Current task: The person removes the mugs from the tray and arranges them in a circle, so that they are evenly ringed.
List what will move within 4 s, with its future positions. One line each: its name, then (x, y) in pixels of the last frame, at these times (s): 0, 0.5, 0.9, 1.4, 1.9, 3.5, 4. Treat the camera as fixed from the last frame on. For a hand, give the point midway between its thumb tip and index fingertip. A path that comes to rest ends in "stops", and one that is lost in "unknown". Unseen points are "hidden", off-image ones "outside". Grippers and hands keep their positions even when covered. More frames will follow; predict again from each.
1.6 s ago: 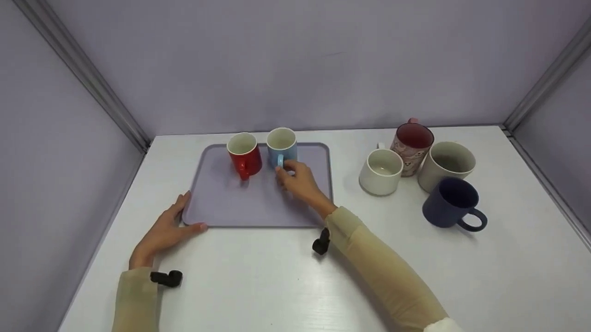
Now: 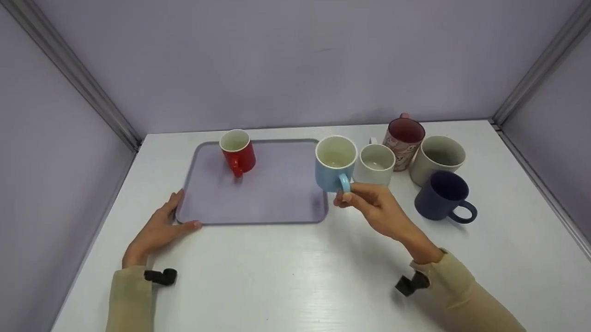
light blue mug: (335, 165) (380, 188) (395, 198) (400, 202) (405, 203) stops
right hand: (340, 197) (385, 222) (398, 231) (404, 233) (410, 232) unknown

